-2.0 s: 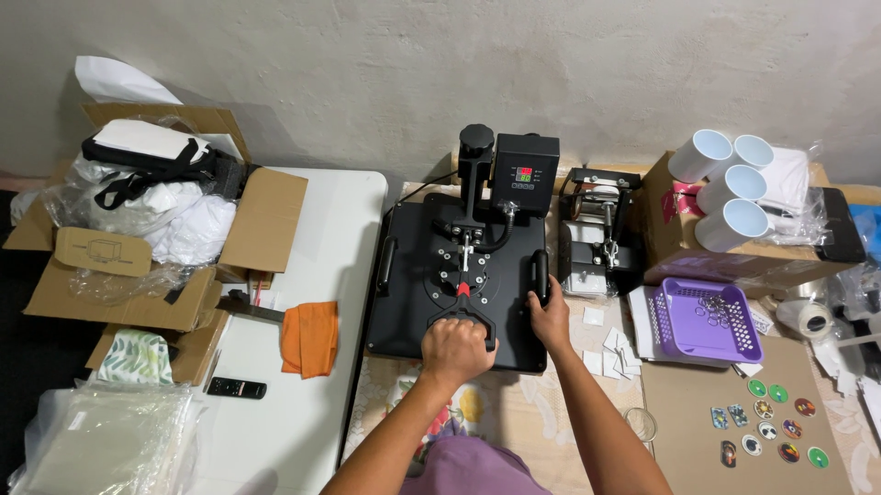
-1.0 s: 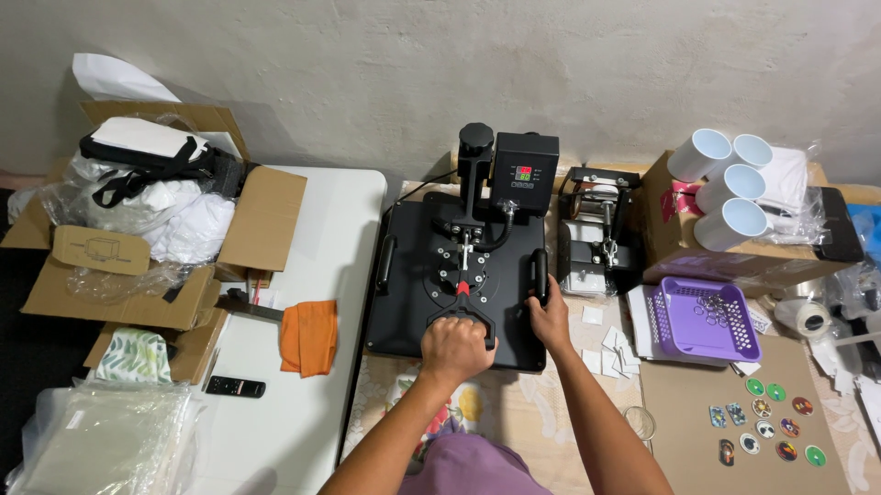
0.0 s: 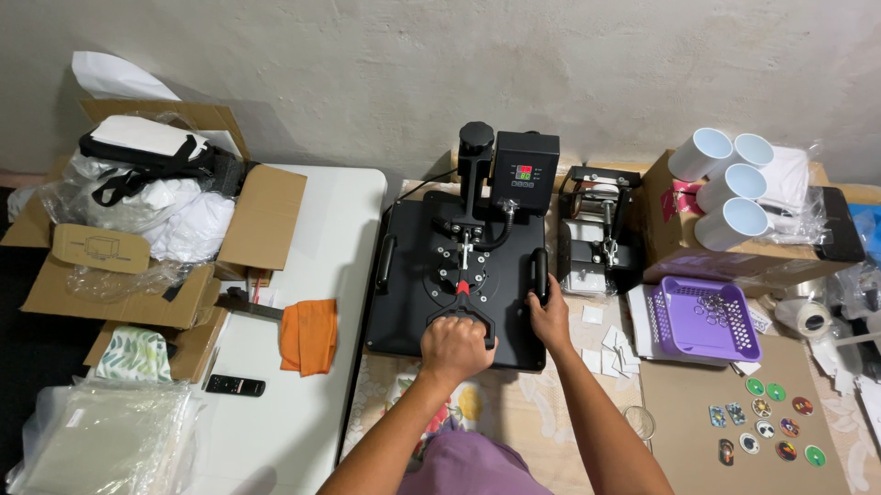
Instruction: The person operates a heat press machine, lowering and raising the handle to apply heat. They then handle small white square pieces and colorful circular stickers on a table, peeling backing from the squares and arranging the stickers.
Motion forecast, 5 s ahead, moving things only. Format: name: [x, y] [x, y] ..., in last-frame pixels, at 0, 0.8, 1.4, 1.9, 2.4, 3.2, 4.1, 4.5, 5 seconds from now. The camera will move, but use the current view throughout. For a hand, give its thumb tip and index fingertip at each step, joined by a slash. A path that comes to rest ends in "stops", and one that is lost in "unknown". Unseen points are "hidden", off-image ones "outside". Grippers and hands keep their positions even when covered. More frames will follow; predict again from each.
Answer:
left hand: [489, 336]/[476, 341] [480, 336]/[476, 341] [480, 337]/[475, 343] [482, 337]/[476, 344] [485, 336]/[477, 345] [488, 339]/[481, 339] [360, 384]/[379, 410] [242, 426]/[157, 451] [316, 362]/[334, 373]

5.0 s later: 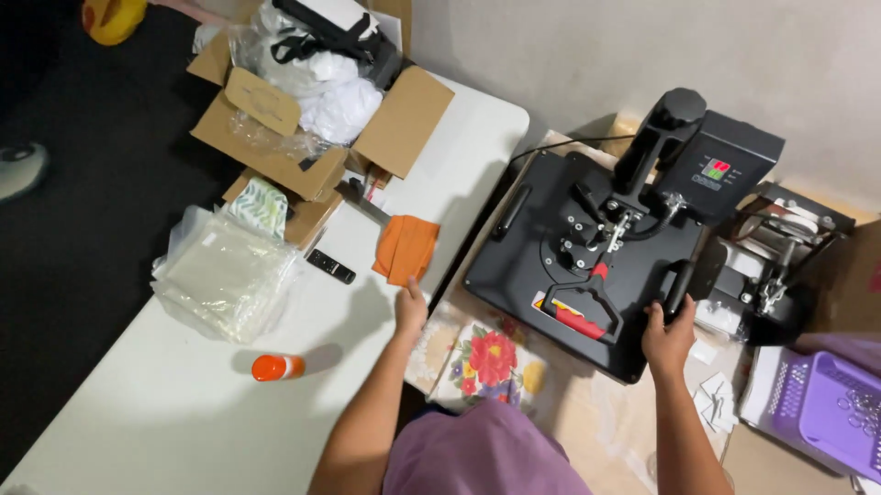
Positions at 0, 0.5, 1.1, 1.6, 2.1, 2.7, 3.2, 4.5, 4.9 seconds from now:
left hand: [411, 275]/[420, 291] [425, 290]/[388, 277] [538, 177]/[542, 216] [546, 205]/[539, 247] [564, 212]/[595, 212] [556, 215]/[634, 196] [660, 385]/[699, 305] [610, 334]/[585, 335] [545, 247]/[604, 237]

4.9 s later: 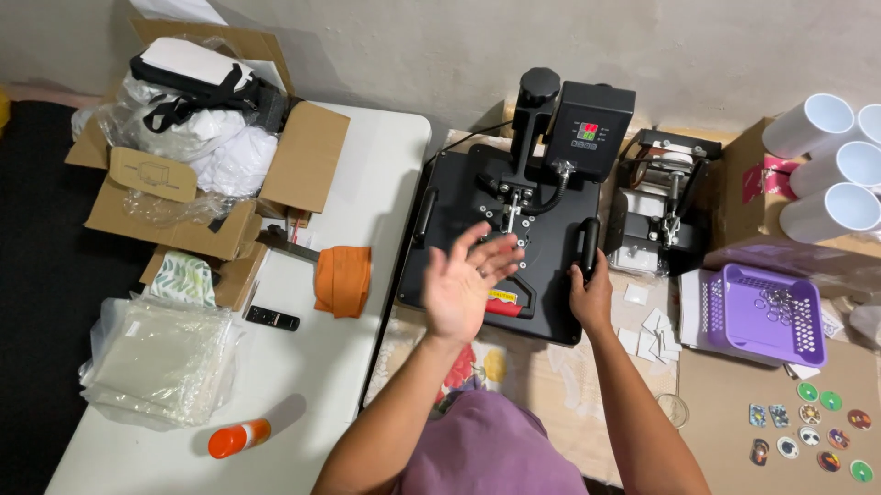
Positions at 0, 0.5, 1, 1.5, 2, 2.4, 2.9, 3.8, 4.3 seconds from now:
left hand: [435, 247]/[487, 223] [414, 251]/[496, 227] [534, 343]/[516, 309] [552, 327]/[514, 317] [426, 220]/[516, 228] [502, 290]/[508, 216] [513, 323]/[508, 305] [523, 311]/[506, 319] [524, 311]/[508, 317]
right hand: [577, 266]/[597, 248] [579, 266]/[598, 249] [579, 266]/[598, 248] [579, 266]/[599, 248] [579, 265]/[599, 248] [579, 266]/[600, 249] [579, 267]/[599, 250] [580, 233]/[583, 241] [583, 232]/[583, 246]

